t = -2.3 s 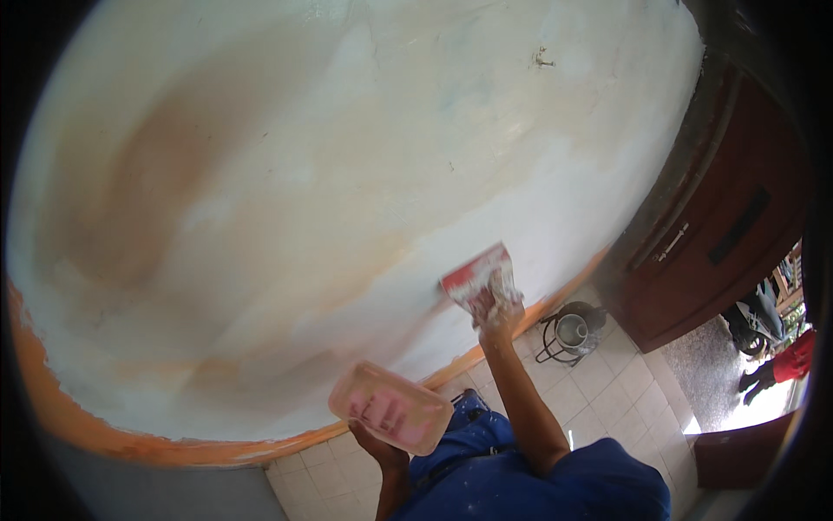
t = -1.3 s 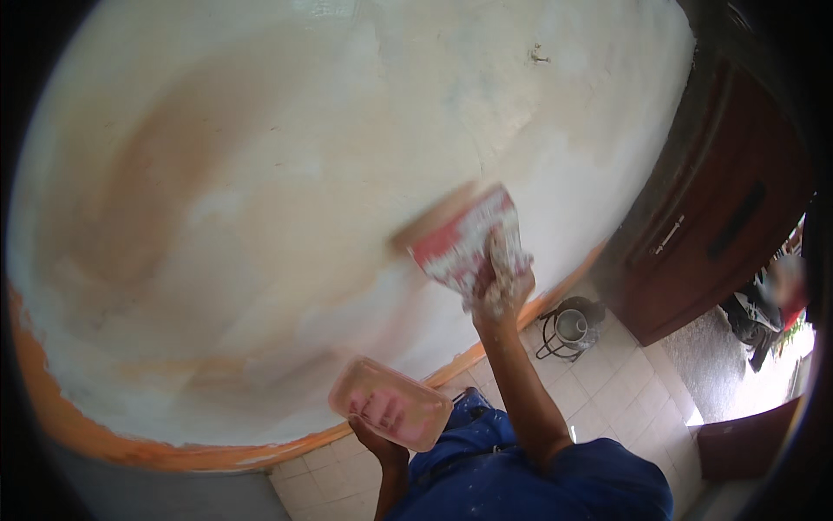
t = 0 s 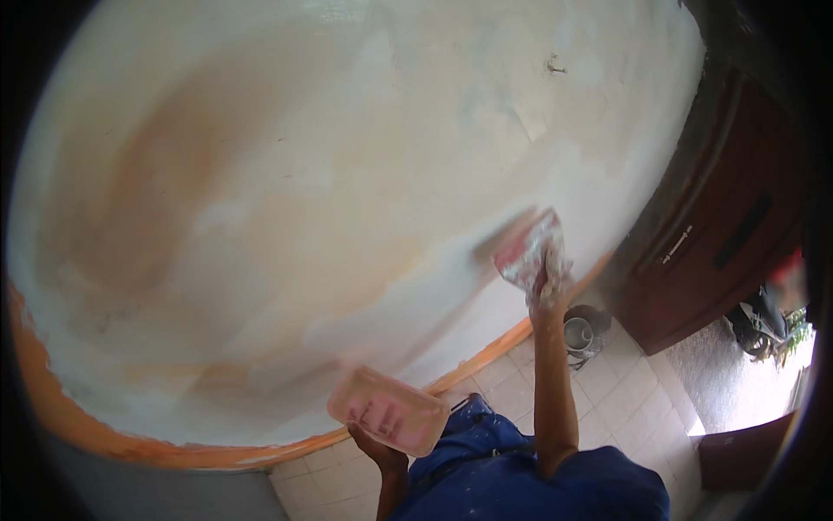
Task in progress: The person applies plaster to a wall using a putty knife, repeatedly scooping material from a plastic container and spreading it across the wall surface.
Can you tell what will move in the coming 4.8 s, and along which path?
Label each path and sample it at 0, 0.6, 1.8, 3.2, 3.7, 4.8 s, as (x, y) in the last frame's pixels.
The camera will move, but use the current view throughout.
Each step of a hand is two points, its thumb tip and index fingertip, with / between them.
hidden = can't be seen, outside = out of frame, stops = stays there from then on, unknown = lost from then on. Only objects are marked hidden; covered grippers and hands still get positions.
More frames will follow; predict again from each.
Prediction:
red plastic putty knife: (531, 251) (543, 258) (558, 205) (496, 276) (481, 314) (476, 86)
left hand: (346, 423)/(355, 402) (350, 416)/(358, 397) (348, 419)/(354, 399) (355, 415)/(363, 397) (348, 417)/(356, 398) (357, 409)/(366, 393)
right hand: (547, 251)/(542, 245) (559, 252)/(552, 247) (587, 205)/(576, 189) (505, 281)/(504, 277) (489, 310)/(487, 308) (531, 123)/(509, 111)

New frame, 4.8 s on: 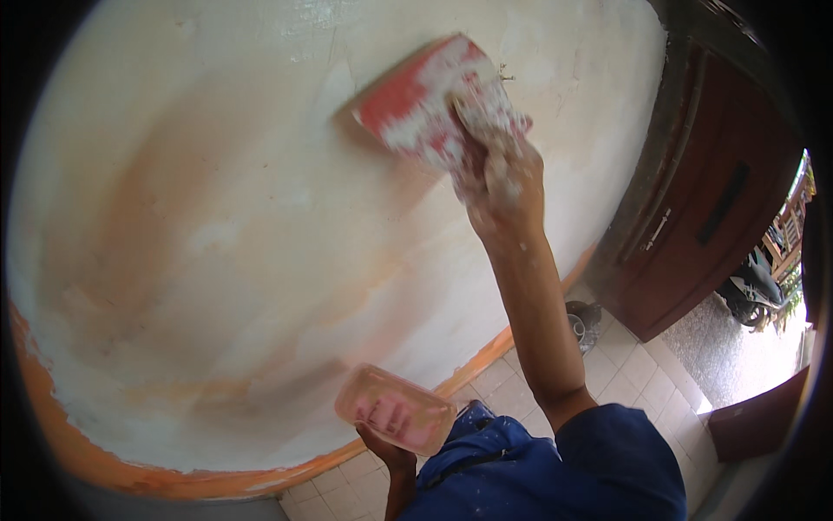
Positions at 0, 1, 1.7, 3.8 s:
red plastic putty knife: (432, 104) (461, 242) (464, 279) (412, 50)
right hand: (485, 132)/(465, 123) (476, 254)/(467, 250) (477, 286)/(470, 283) (437, 106)/(442, 74)

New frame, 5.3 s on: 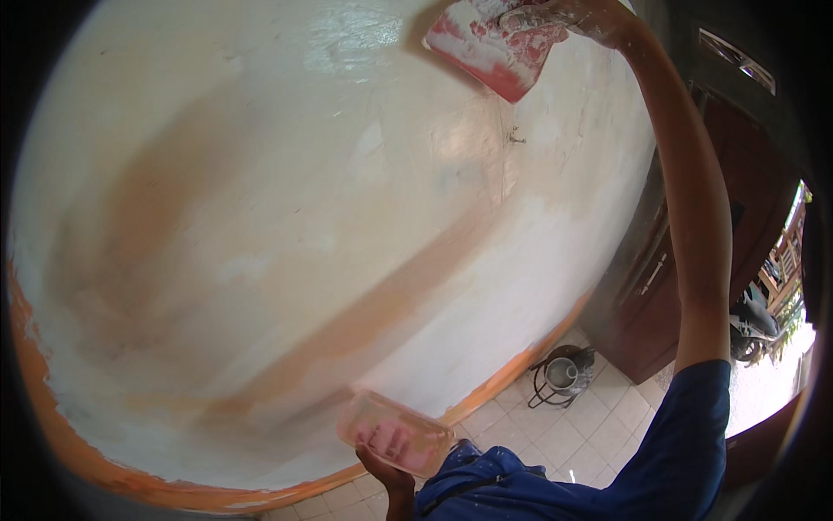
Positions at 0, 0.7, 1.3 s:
red plastic putty knife: (495, 43) outside outside
right hand: (519, 27)/(520, 18) outside outside

